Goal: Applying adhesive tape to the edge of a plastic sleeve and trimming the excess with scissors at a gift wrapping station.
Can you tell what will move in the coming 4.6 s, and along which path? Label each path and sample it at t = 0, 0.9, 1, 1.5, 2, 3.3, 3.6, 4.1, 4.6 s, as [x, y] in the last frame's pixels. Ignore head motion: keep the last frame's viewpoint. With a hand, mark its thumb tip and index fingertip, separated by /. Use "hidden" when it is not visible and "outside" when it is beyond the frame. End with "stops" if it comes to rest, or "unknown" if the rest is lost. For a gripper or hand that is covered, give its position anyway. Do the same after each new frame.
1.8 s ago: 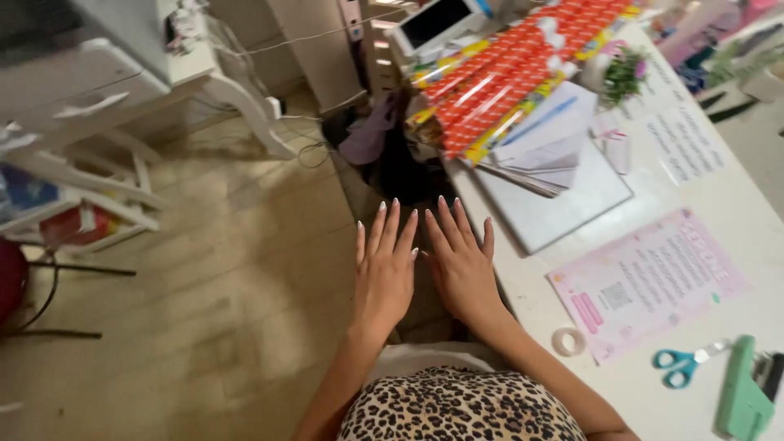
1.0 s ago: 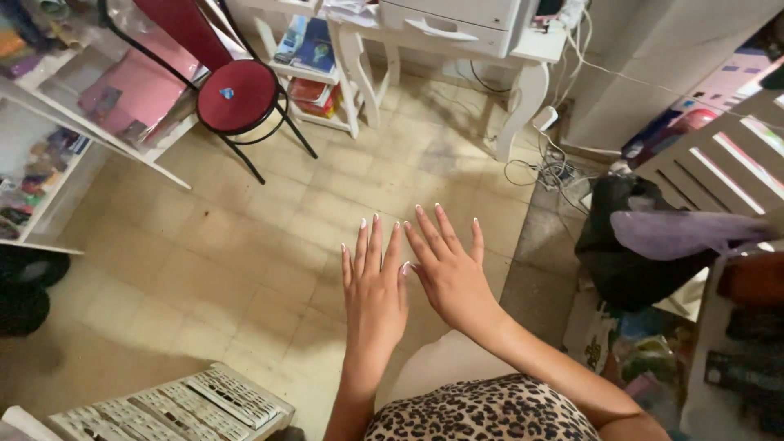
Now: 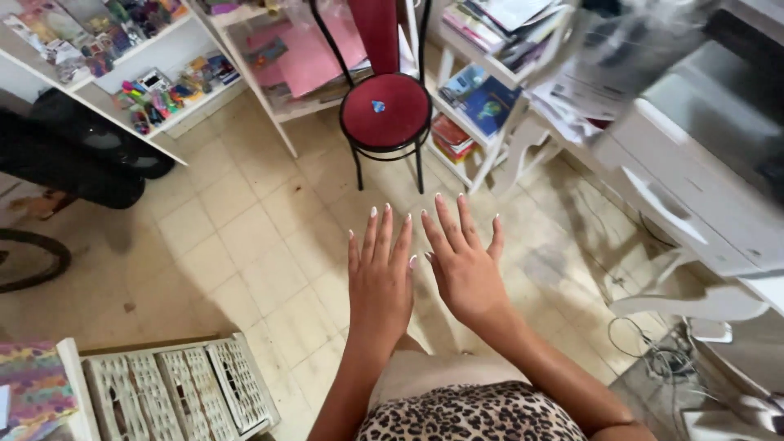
left hand: [411, 260]/[411, 220] [591, 269]/[632, 231] [633, 301]/[683, 263] [777, 337]/outside outside [481, 201]/[466, 160] [371, 173]/[353, 141] [221, 52]/[201, 25] outside
right hand: [431, 256]/[424, 217] [574, 261]/[633, 244] [613, 291]/[680, 280] [763, 346]/outside outside [486, 198]/[483, 147] [375, 165]/[368, 122] [216, 46]/[207, 14] outside

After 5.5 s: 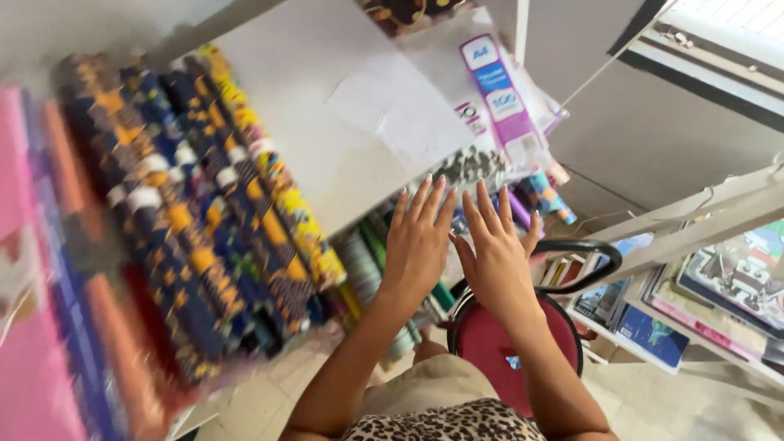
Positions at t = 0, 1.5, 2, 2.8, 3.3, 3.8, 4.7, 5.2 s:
clear plastic sleeve: hidden [486, 159] [494, 186] [472, 188] [502, 214] [479, 367] outside outside
left hand: [446, 233]/[454, 192] [471, 176]/[477, 175] [474, 208]/[481, 204] [484, 236]/[485, 231] [488, 235]/[499, 210] [463, 391]/[479, 375] outside outside
right hand: [453, 239]/[464, 195] [500, 164]/[494, 168] [507, 185]/[502, 185] [481, 176]/[484, 160] [516, 211]/[508, 208] [471, 414]/[456, 391] outside outside

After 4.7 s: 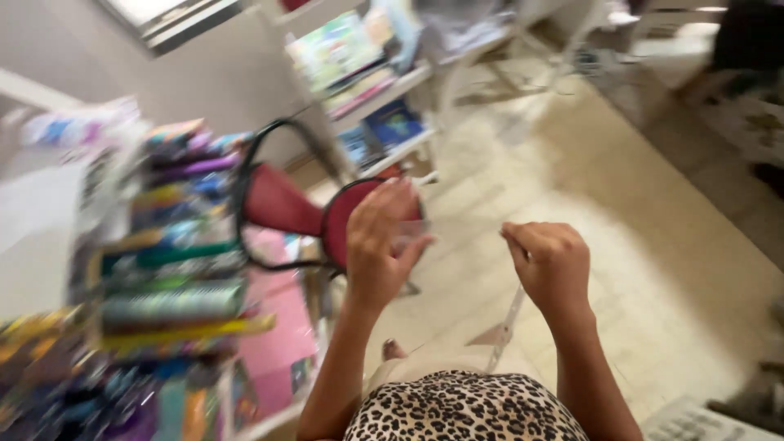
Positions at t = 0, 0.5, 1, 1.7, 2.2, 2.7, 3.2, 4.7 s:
clear plastic sleeve: [459, 288] outside outside outside outside outside outside outside
left hand: [436, 232]/[415, 188] outside outside outside outside outside outside outside
right hand: [509, 234]/[507, 232] outside outside outside outside outside outside outside

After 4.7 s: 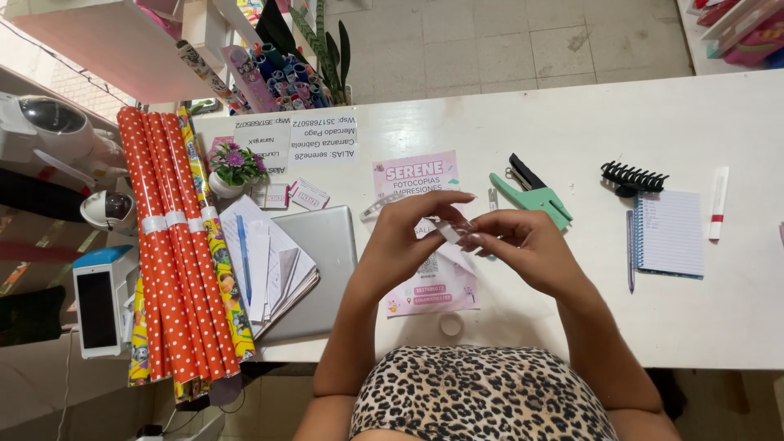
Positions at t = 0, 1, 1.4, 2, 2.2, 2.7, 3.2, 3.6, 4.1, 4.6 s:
clear plastic sleeve: [439, 235] [470, 207] [480, 194] [464, 171] [472, 166] [487, 158] [478, 188] [422, 191] [382, 198] [373, 181]
pink printed flyer: [425, 233] [425, 233] [425, 233] [425, 233] [425, 233] [425, 233] [425, 233] [425, 233] [435, 220] [434, 220]
left hand: [453, 230]/[473, 196] [441, 199]/[446, 193] [469, 206]/[468, 204] [401, 172]/[410, 157] [455, 206]/[445, 160] [423, 198]/[439, 173] [460, 226]/[482, 214] [406, 243]/[425, 221] [342, 235]/[352, 213] [367, 216]/[372, 202]
right hand: [473, 239]/[466, 231] [496, 212]/[509, 213] [503, 201]/[505, 194] [516, 211]/[524, 204] [522, 203]/[532, 192] [520, 212]/[538, 195] [469, 224]/[533, 173] [479, 236]/[501, 194] [424, 263]/[448, 214] [441, 245]/[470, 197]

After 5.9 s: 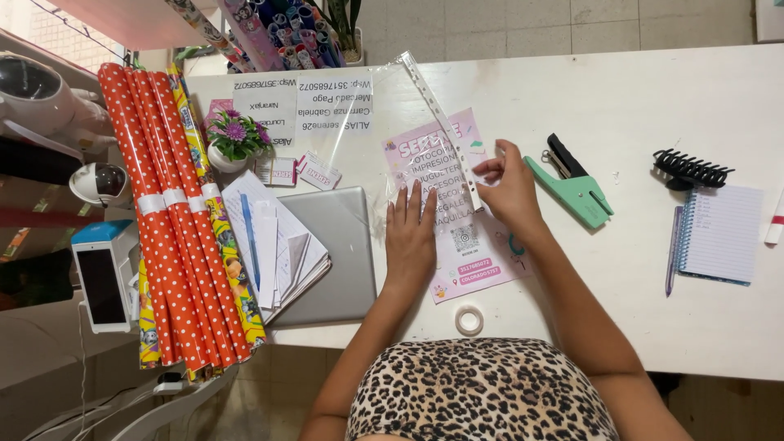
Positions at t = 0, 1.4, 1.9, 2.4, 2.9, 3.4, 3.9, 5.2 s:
clear plastic sleeve: [392, 141] [410, 145] [428, 163] [441, 137] [443, 121] [428, 147] [433, 159] [452, 146]
pink printed flyer: [458, 206] [544, 265] [512, 304] [511, 256] [518, 253] [504, 268] [512, 263] [492, 240]
left hand: [422, 223]/[433, 191] [447, 164]/[444, 188] [471, 192]/[474, 172] [465, 201]/[474, 182] [452, 191]/[470, 167] [469, 194]/[482, 172] [471, 208]/[485, 185] [503, 219]/[524, 201]
right hand: [473, 187]/[497, 145] [577, 223]/[568, 213] [504, 258]/[499, 255] [517, 223]/[524, 217] [533, 200]/[528, 196] [509, 219]/[512, 229] [567, 204]/[508, 193] [520, 197]/[530, 183]

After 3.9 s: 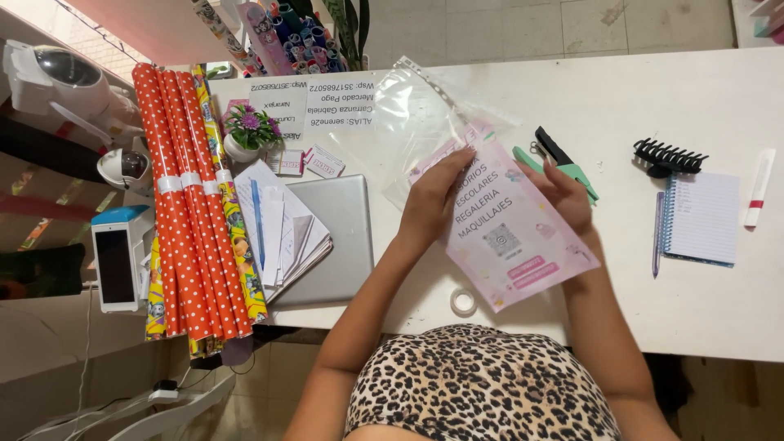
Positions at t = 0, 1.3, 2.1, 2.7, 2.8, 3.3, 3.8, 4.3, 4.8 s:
clear plastic sleeve: [426, 129] [444, 122] [437, 120] [448, 120] [448, 120] [448, 122] [495, 113] [471, 127] [421, 147]
pink printed flyer: [497, 218] [481, 205] [479, 217] [471, 216] [468, 226] [487, 212] [503, 187] [521, 209] [501, 233]
left hand: [461, 174]/[473, 152] [490, 184]/[508, 165] [474, 165]/[489, 148] [491, 180]/[507, 163] [483, 176]/[501, 161] [491, 189]/[507, 173] [441, 180]/[433, 187] [469, 233]/[457, 237] [514, 167]/[532, 144]
right hand: [547, 165]/[495, 160] [508, 173]/[517, 159] [501, 188]/[493, 187] [484, 197]/[493, 177] [499, 198]/[496, 195] [514, 163]/[514, 165] [553, 152]/[553, 152] [567, 176]/[564, 154] [524, 221]/[509, 176]

